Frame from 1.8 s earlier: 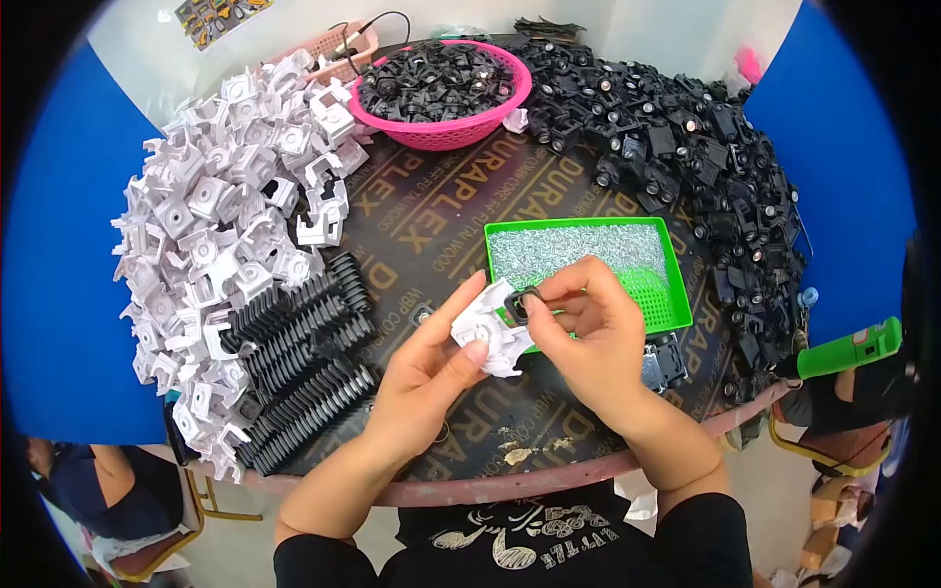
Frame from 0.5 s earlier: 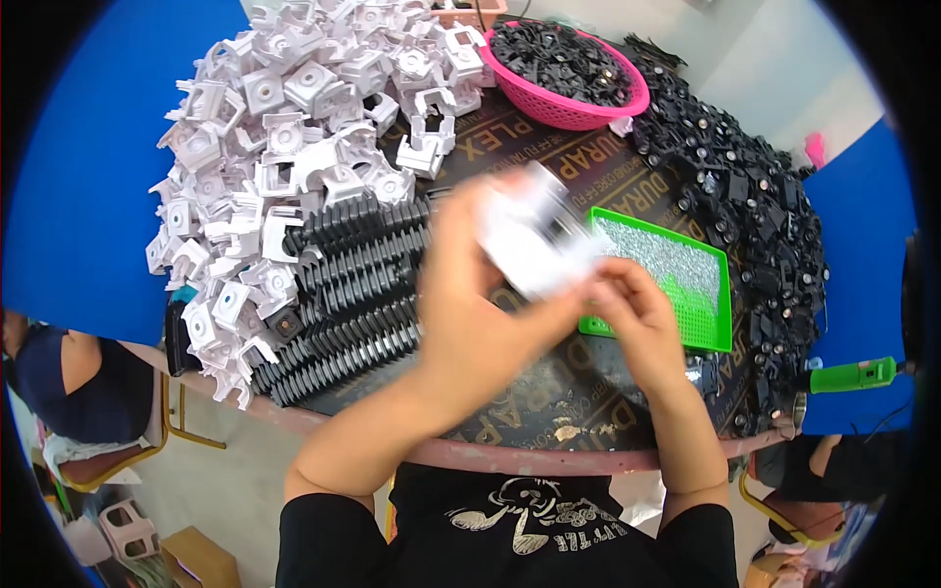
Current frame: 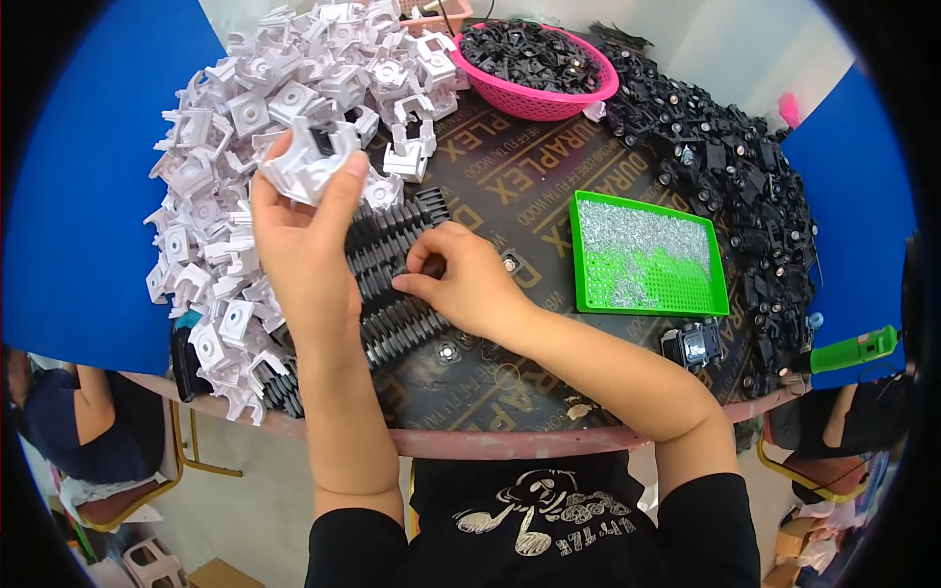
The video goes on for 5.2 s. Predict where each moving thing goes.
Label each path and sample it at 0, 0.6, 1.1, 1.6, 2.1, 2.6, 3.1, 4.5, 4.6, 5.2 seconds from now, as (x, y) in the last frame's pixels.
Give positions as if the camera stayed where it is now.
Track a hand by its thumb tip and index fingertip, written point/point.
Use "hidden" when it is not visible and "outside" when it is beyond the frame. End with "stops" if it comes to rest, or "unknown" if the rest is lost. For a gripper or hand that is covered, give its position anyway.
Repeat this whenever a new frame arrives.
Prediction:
white plastic housing: (310, 162) (426, 183) (546, 269) (566, 288) (562, 279) (539, 263) (549, 258) (567, 291) (567, 293) (559, 286)
small black insert with metal centre: (322, 141) (447, 170) hidden hidden hidden hidden hidden hidden hidden hidden
black square frame plate: hidden (506, 245) (591, 259) (591, 262) (593, 261) (548, 263) (545, 260) hidden hidden hidden
black wheeled chassis: hidden hidden hidden hidden hidden hidden hidden (610, 293) (612, 294) (596, 278)
left hand: (354, 160)/(300, 135) (468, 213)/(417, 140) (568, 306)/(564, 220) (591, 324)/(583, 233) (586, 316)/(579, 223) (568, 301)/(554, 215) (574, 300)/(555, 229) (582, 345)/(583, 248) (584, 348)/(583, 250) (591, 333)/(574, 243)
right hand: (400, 282)/(421, 271) (500, 264)/(509, 226) (585, 287)/(611, 227) (596, 285)/(603, 252) (599, 286)/(602, 252) (595, 309)/(576, 254) (644, 133)/(634, 125) (613, 346)/(613, 295) (613, 347)/(613, 296) (608, 330)/(611, 278)

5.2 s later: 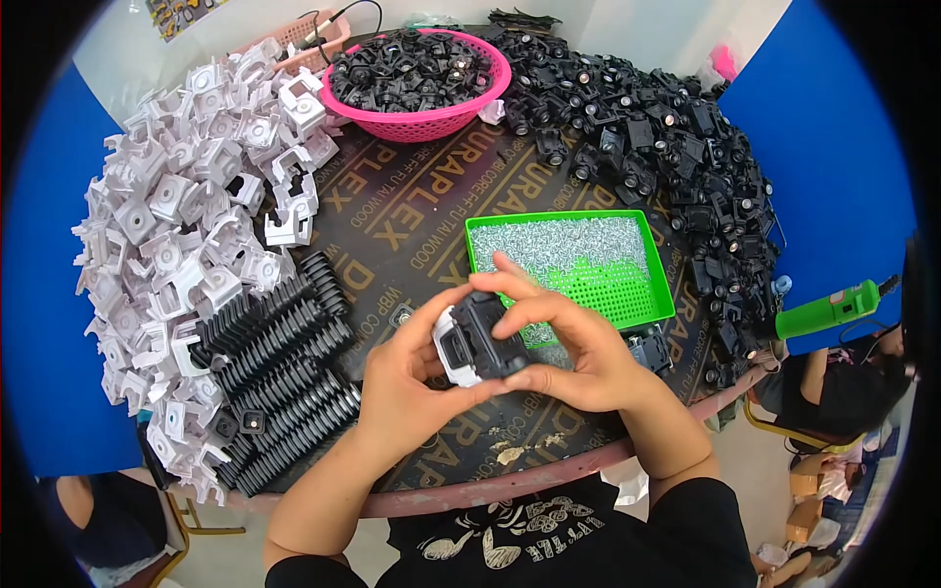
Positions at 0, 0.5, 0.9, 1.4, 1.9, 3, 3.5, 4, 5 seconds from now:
white plastic housing: (451, 348) (447, 353) (448, 356) (443, 352) (515, 427) hidden hidden hidden hidden
black wheeled chassis: (487, 337) (492, 340) (490, 341) (477, 358) (563, 452) (669, 343) stops
white plastic housing: (296, 197) (296, 197) (296, 197) (296, 197) hidden (303, 188) (374, 244) (469, 319) (464, 347)
small black insert with metal centre: hidden hidden hidden hidden hidden hidden (436, 376) (529, 290) (526, 315)
left hand: (501, 386)/(468, 289) (501, 393)/(460, 288) (504, 395)/(459, 287) (487, 384)/(435, 314) (512, 452)/(518, 456) (315, 221)/(313, 181) (321, 194)/(304, 173) (494, 349)/(460, 269) (514, 397)/(453, 295)
right hand: (514, 388)/(502, 336) (513, 388)/(489, 331) (520, 390)/(488, 335) (485, 412)/(505, 339) (548, 477)/(583, 432) (443, 393)/(425, 380) (447, 395)/(427, 365) (535, 315)/(543, 259) (528, 342)/(528, 294)

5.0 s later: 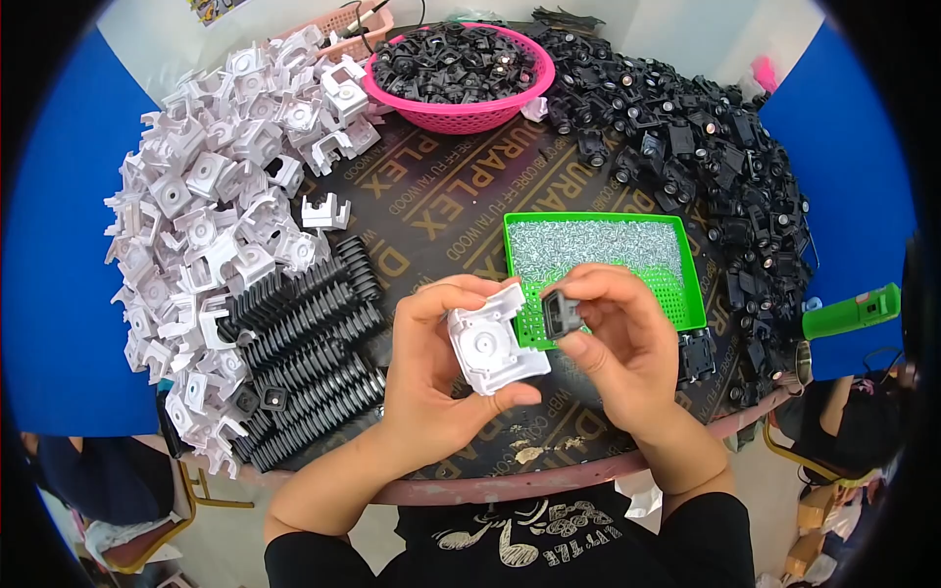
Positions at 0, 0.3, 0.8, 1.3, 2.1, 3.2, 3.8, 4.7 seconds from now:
white plastic housing: (494, 341) (498, 334) (494, 334) (476, 322) (577, 484) (408, 310) (506, 335) (526, 354)
small black insert with metal centre: (559, 313) (542, 321) (545, 319) (522, 305) hidden (442, 283) hidden hidden
black square frame plate: hidden hidden hidden hidden (366, 347) (523, 283) (533, 334) (536, 363)
left hand: (539, 395)/(487, 287) (535, 393)/(477, 285) (537, 387)/(485, 284) (527, 362)/(480, 275) (586, 489)/(595, 483) (476, 333)/(400, 246) (512, 366)/(499, 292) (500, 367)/(544, 322)
right hand: (558, 341)/(562, 292) (548, 353)/(554, 297) (551, 348)/(556, 296) (533, 346)/(531, 289) (363, 359)/(342, 335) (513, 289)/(525, 247) (528, 337)/(529, 307) (526, 372)/(529, 350)

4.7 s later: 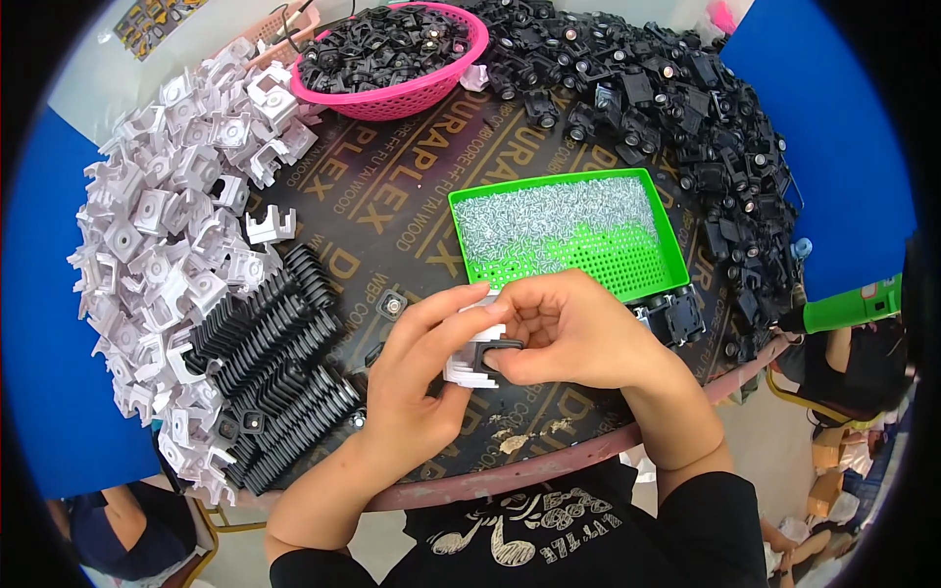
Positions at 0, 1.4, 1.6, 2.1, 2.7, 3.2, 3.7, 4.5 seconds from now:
white plastic housing: (473, 350) (442, 322) (442, 322) (448, 338) (441, 341) (500, 371) hidden hidden
black wheeled chassis: hidden (477, 310) (475, 312) (484, 323) (464, 330) (532, 402) (702, 307) (702, 305)
left hand: (462, 361)/(495, 308) (494, 353)/(451, 266) (491, 357)/(451, 268) (497, 368)/(456, 274) (492, 366)/(444, 280) (523, 407)/(520, 377) (573, 452)/(591, 381) (229, 271)/(215, 237)
right hand: (487, 364)/(487, 339) (507, 366)/(495, 312) (496, 363)/(489, 262) (494, 384)/(472, 306) (487, 372)/(491, 310) (513, 436)/(553, 402) (701, 303)/(710, 309) (412, 423)/(395, 400)

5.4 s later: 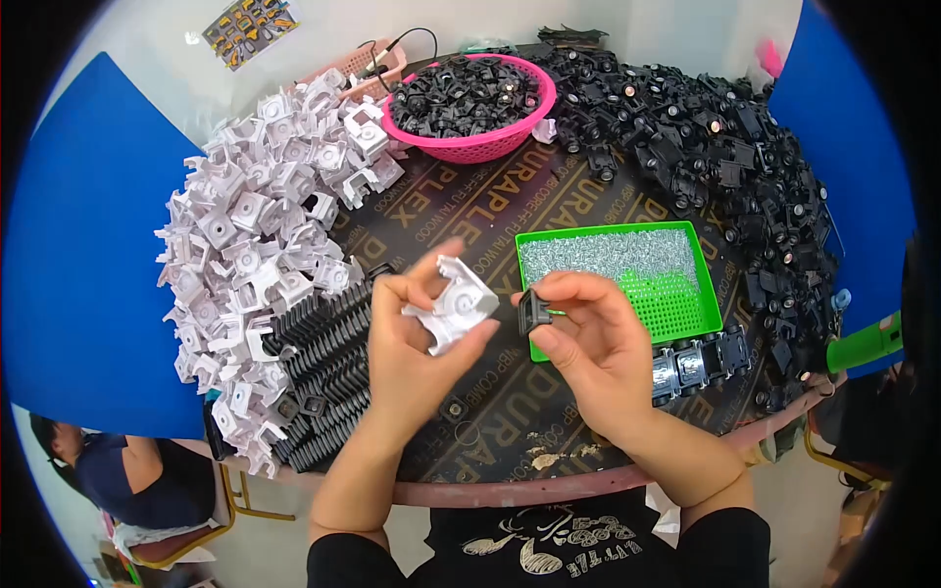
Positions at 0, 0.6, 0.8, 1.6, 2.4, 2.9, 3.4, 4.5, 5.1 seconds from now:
white plastic housing: (456, 304) (469, 335) (486, 341) (428, 302) (297, 276) (325, 274) (444, 311) (490, 350) (478, 346)
small black insert with metal centre: (531, 312) (530, 338) (514, 335) (450, 289) (309, 262) (338, 260) (456, 304) hidden hidden
black square frame plate: hidden hidden hidden hidden hidden hidden (499, 319) (502, 338) (482, 333)
left hand: (488, 329)/(431, 292) (524, 381)/(466, 282) (530, 397)/(479, 295) (463, 336)/(401, 263) (327, 287)/(281, 247) (356, 289)/(304, 242) (472, 342)/(434, 265) (511, 359)/(492, 293) (504, 355)/(479, 290)
right hand: (533, 339)/(542, 289) (537, 359)/(543, 315) (525, 362)/(529, 324) (490, 366)/(496, 303) (388, 382)/(362, 355) (384, 376)/(366, 354) (500, 314)/(499, 293) (496, 342)/(504, 320) (493, 334)/(498, 312)

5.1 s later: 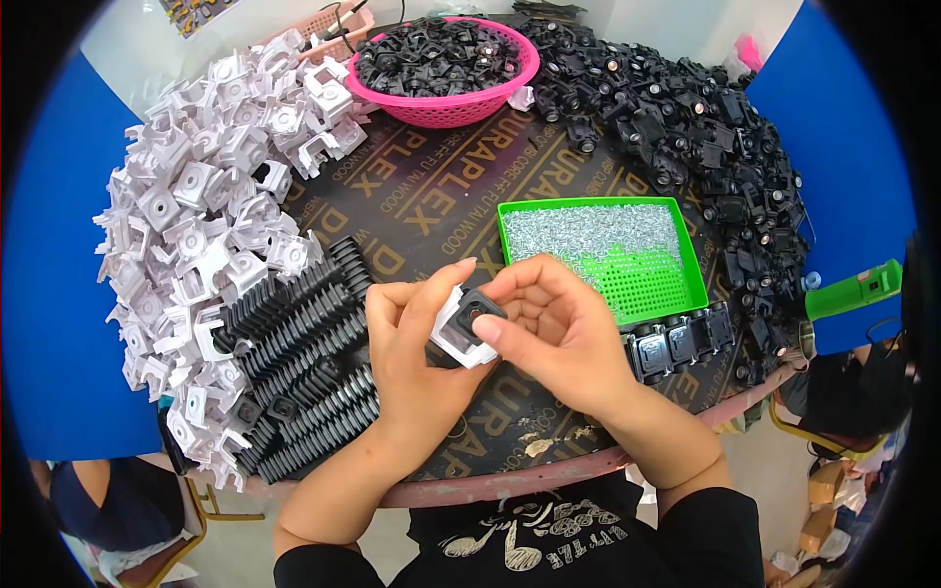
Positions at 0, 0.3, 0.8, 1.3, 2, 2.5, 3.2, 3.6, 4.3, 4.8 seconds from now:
white plastic housing: (462, 329) (477, 333) (477, 338) (473, 319) (503, 322) (462, 321) (461, 331) (458, 335) (470, 318) (717, 290)
black square frame plate: (475, 316) (493, 304) (500, 315) (474, 319) (501, 324) hidden hidden hidden hidden hidden
black wheeled chassis: hidden hidden hidden hidden (726, 210) (491, 302) (492, 306) (493, 315) (496, 329) (730, 309)
left hand: (491, 339)/(469, 267) (492, 339)/(479, 271) (500, 344)/(489, 274) (506, 349)/(465, 264) (533, 363)/(510, 284) (508, 343)/(472, 266) (499, 342)/(455, 257) (495, 343)/(450, 263) (513, 356)/(471, 306) (608, 433)/(588, 339)
right hand: (490, 317)/(492, 291) (496, 314)/(507, 280) (500, 319)/(514, 293) (500, 340)/(508, 252) (713, 222)/(736, 215) (489, 362)/(502, 300) (500, 344)/(517, 278) (493, 359)/(521, 279) (492, 380)/(515, 309) (702, 330)/(722, 337)

